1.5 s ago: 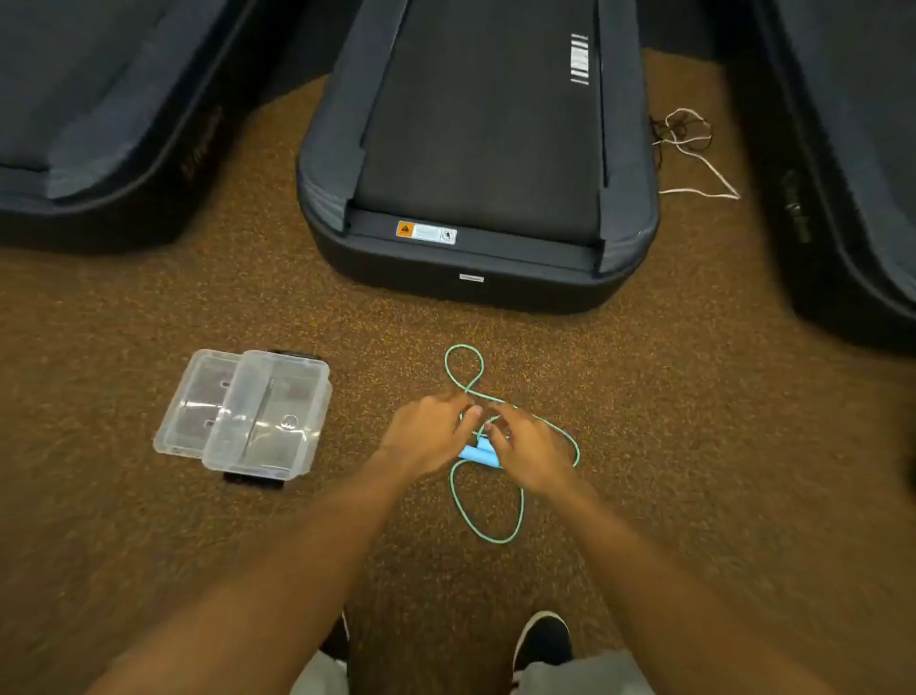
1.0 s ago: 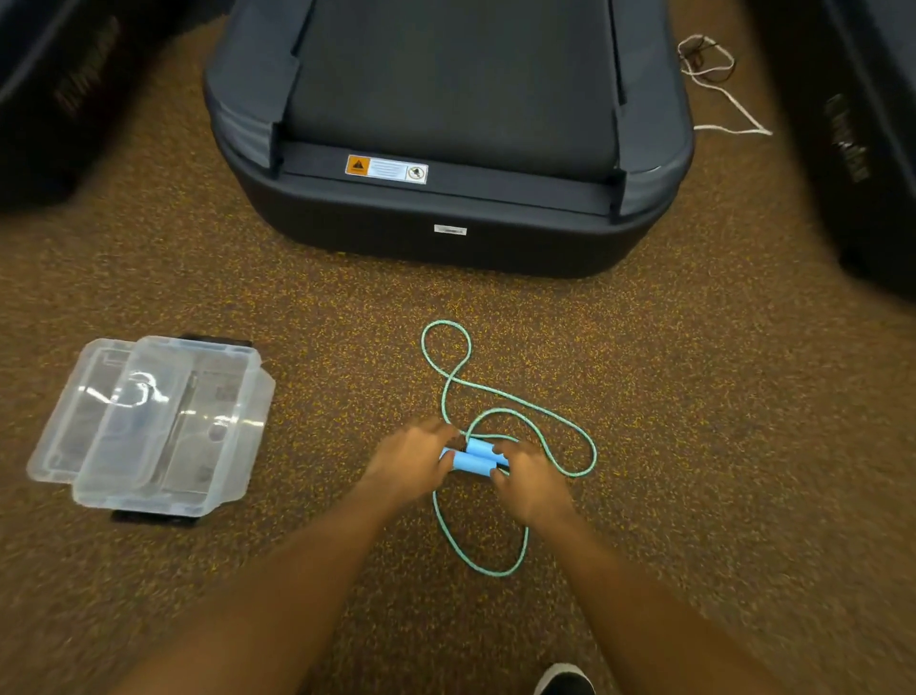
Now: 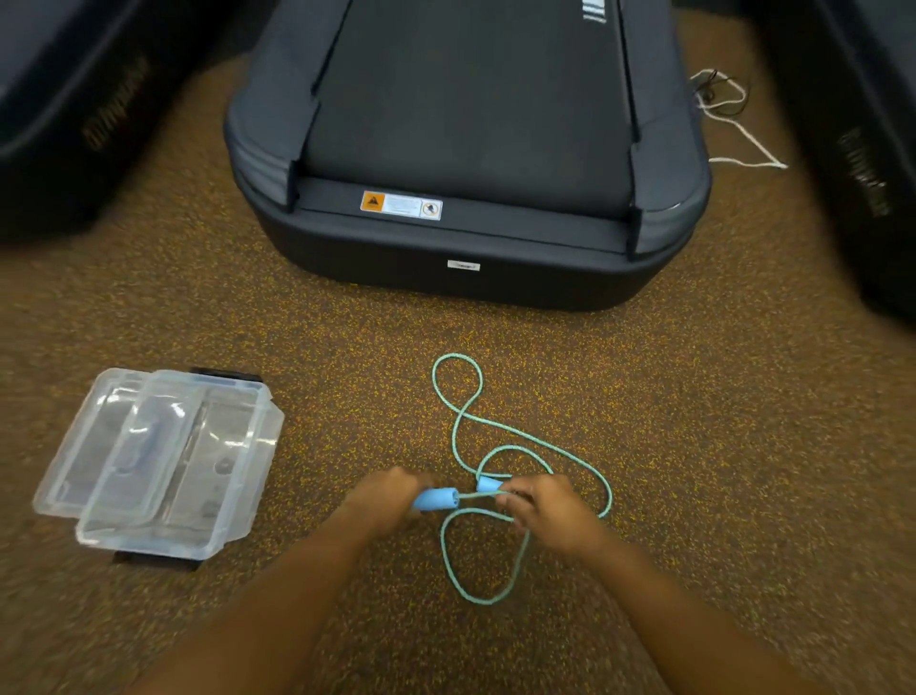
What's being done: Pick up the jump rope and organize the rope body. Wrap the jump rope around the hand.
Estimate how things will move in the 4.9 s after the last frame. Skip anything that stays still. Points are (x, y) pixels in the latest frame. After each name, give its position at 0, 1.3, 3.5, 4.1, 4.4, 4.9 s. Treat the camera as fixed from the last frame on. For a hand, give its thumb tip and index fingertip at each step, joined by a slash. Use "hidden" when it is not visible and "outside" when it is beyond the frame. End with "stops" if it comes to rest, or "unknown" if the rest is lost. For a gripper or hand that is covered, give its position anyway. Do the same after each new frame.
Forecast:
green jump rope with blue handles: (475, 494) outside outside outside outside outside
left hand: (414, 512)/(427, 485) outside outside outside/(598, 637) outside/(612, 620) outside
right hand: (503, 499)/(513, 516) outside outside outside outside outside

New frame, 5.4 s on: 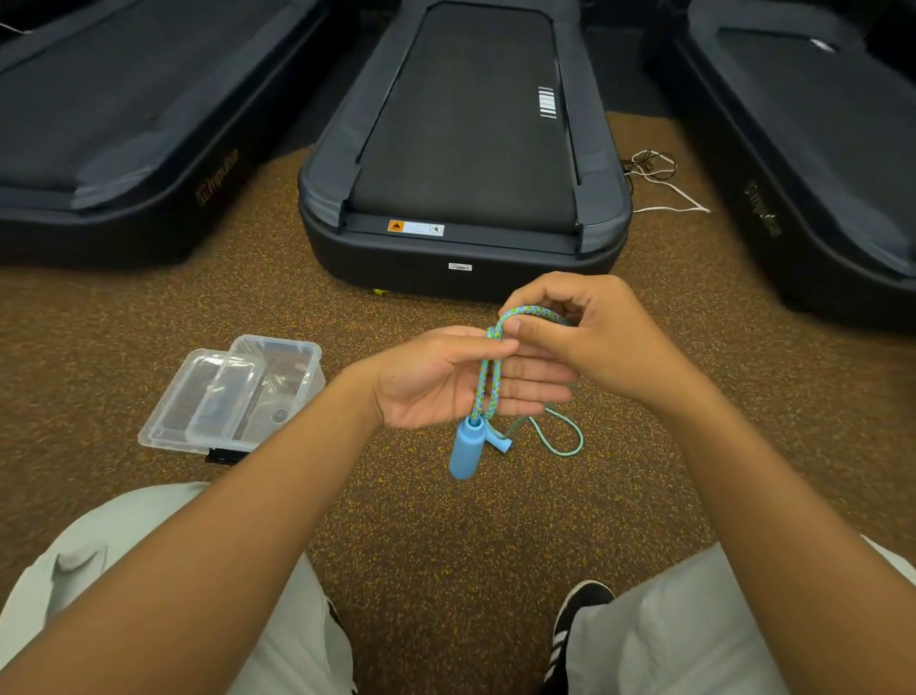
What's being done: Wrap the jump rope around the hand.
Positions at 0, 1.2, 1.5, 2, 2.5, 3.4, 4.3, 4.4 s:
green jump rope with blue handles: (487, 390) (436, 331) (437, 339) (463, 372) (470, 390) (471, 397) (451, 341) (446, 334)
left hand: (518, 348)/(559, 363) (432, 265)/(481, 261) (437, 273)/(487, 271) (483, 318)/(531, 324) (495, 343)/(538, 363) (504, 363)/(543, 397) (464, 292)/(510, 286) (456, 285)/(501, 277)
right hand: (509, 325)/(505, 318) (450, 391)/(458, 419) (461, 392)/(476, 404) (482, 370)/(476, 355) (501, 363)/(496, 350) (511, 345)/(497, 335) (459, 389)/(466, 418) (454, 399)/(464, 429)

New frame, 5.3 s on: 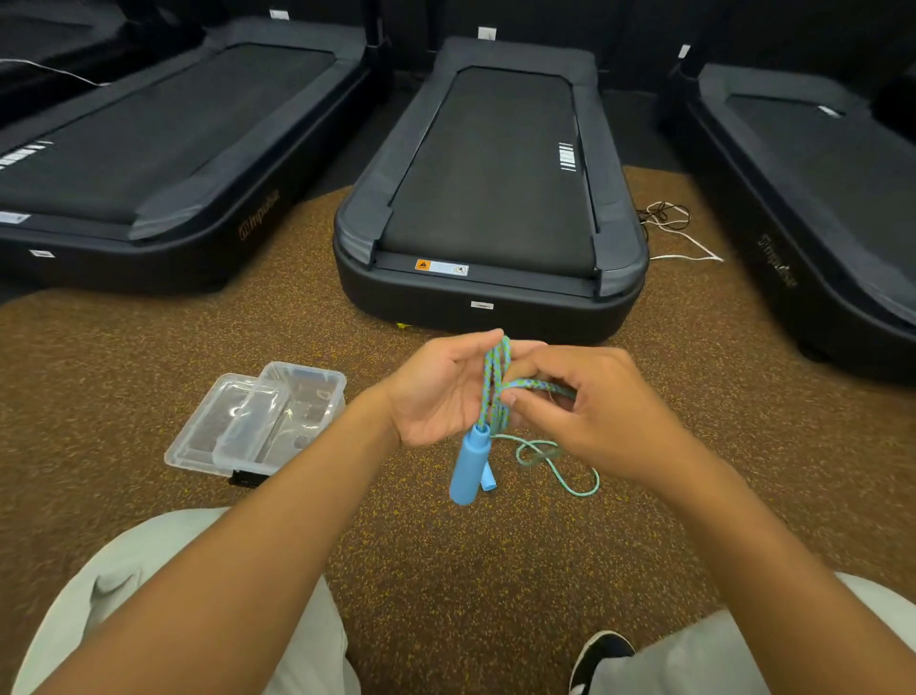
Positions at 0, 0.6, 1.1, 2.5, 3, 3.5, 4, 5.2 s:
green jump rope with blue handles: (494, 394) (511, 418) (513, 431) (488, 385) (468, 374) (470, 375) (483, 387) (504, 433)
left hand: (510, 340)/(555, 363) (531, 358)/(579, 401) (545, 394)/(588, 419) (509, 332)/(561, 347) (478, 321)/(527, 335) (477, 320)/(526, 334) (497, 332)/(540, 346) (546, 389)/(599, 423)
right hand: (506, 397)/(505, 393) (536, 385)/(528, 372) (542, 382)/(533, 362) (508, 415)/(489, 426) (459, 453)/(478, 485) (478, 447)/(518, 465) (515, 415)/(514, 418) (544, 387)/(539, 374)

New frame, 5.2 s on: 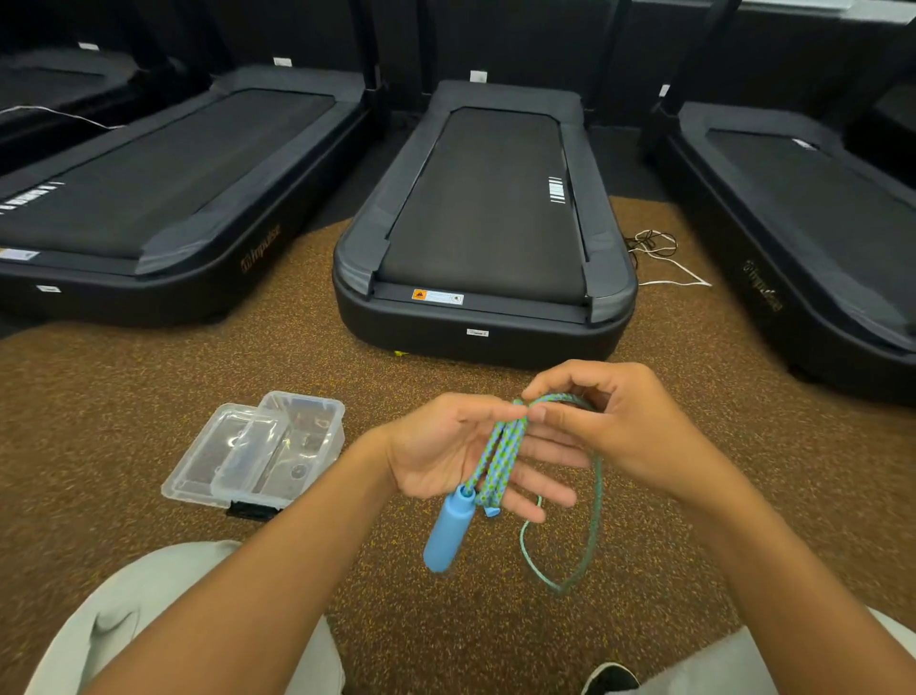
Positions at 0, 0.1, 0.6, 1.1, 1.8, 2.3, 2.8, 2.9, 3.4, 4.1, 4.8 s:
green jump rope with blue handles: (497, 459) (497, 460) (495, 456) (481, 427) (463, 407) (457, 401) (453, 398) (454, 398) (486, 434) (500, 464) (493, 473)
left hand: (535, 415)/(586, 448) (539, 424)/(588, 453) (536, 418)/(589, 443) (508, 384)/(558, 388) (484, 366)/(523, 365) (476, 359)/(516, 359) (470, 356)/(509, 357) (470, 355)/(511, 357) (513, 392)/(553, 405) (527, 443)/(576, 442) (534, 445)/(578, 468)
right hand: (534, 413)/(528, 401) (537, 412)/(531, 397) (537, 398)/(524, 397) (505, 459)/(482, 441) (461, 474)/(458, 487) (466, 479)/(478, 493) (487, 452)/(500, 466) (491, 446)/(504, 463) (511, 421)/(515, 418) (527, 429)/(529, 419) (536, 411)/(528, 401)

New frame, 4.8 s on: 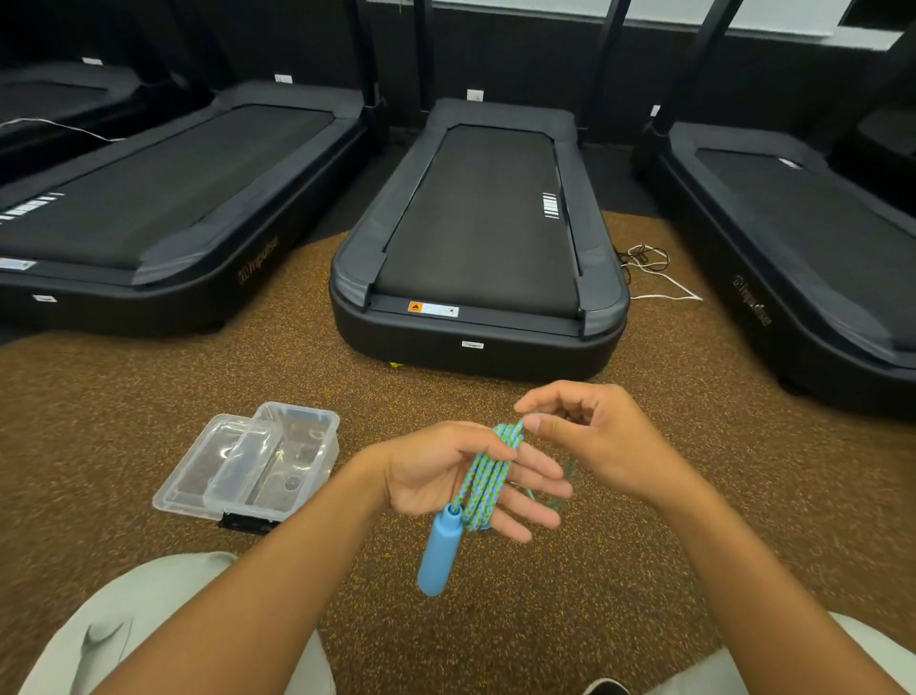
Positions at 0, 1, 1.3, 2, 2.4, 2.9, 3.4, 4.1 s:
green jump rope with blue handles: (485, 483) (465, 416) (458, 410) (467, 421) (482, 454) (489, 470) (489, 478) (490, 457)
left hand: (525, 455)/(568, 478) (484, 374)/(528, 365) (473, 368)/(511, 360) (484, 380)/(523, 384) (510, 406)/(550, 431) (530, 418)/(570, 453) (530, 444)/(576, 467) (524, 415)/(577, 434)
right hand: (527, 422)/(519, 413) (464, 480)/(463, 498) (459, 480)/(473, 507) (499, 441)/(494, 443) (514, 421)/(508, 415) (528, 415)/(521, 404) (529, 410)/(519, 406) (526, 438)/(503, 438)

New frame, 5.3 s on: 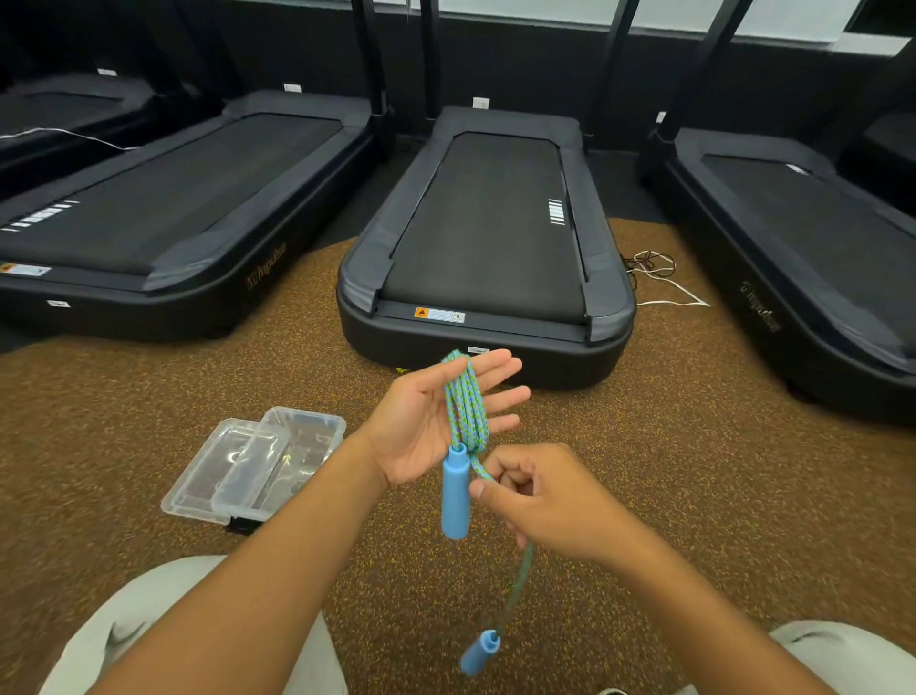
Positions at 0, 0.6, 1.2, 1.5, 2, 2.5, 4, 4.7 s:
green jump rope with blue handles: (467, 410) (478, 429) (485, 485) (481, 488) (481, 483) (484, 456) (478, 454) (492, 494)
left hand: (472, 363)/(514, 363) (491, 386)/(530, 392) (528, 436)/(571, 475) (533, 457)/(569, 491) (530, 452)/(579, 477) (518, 420)/(571, 428) (497, 416)/(531, 429) (540, 439)/(567, 484)
right hand: (472, 486)/(488, 506) (514, 457)/(526, 464) (518, 460)/(520, 453) (525, 455)/(524, 446) (533, 432)/(526, 428) (521, 450)/(492, 452) (492, 483)/(499, 489) (526, 468)/(520, 461)

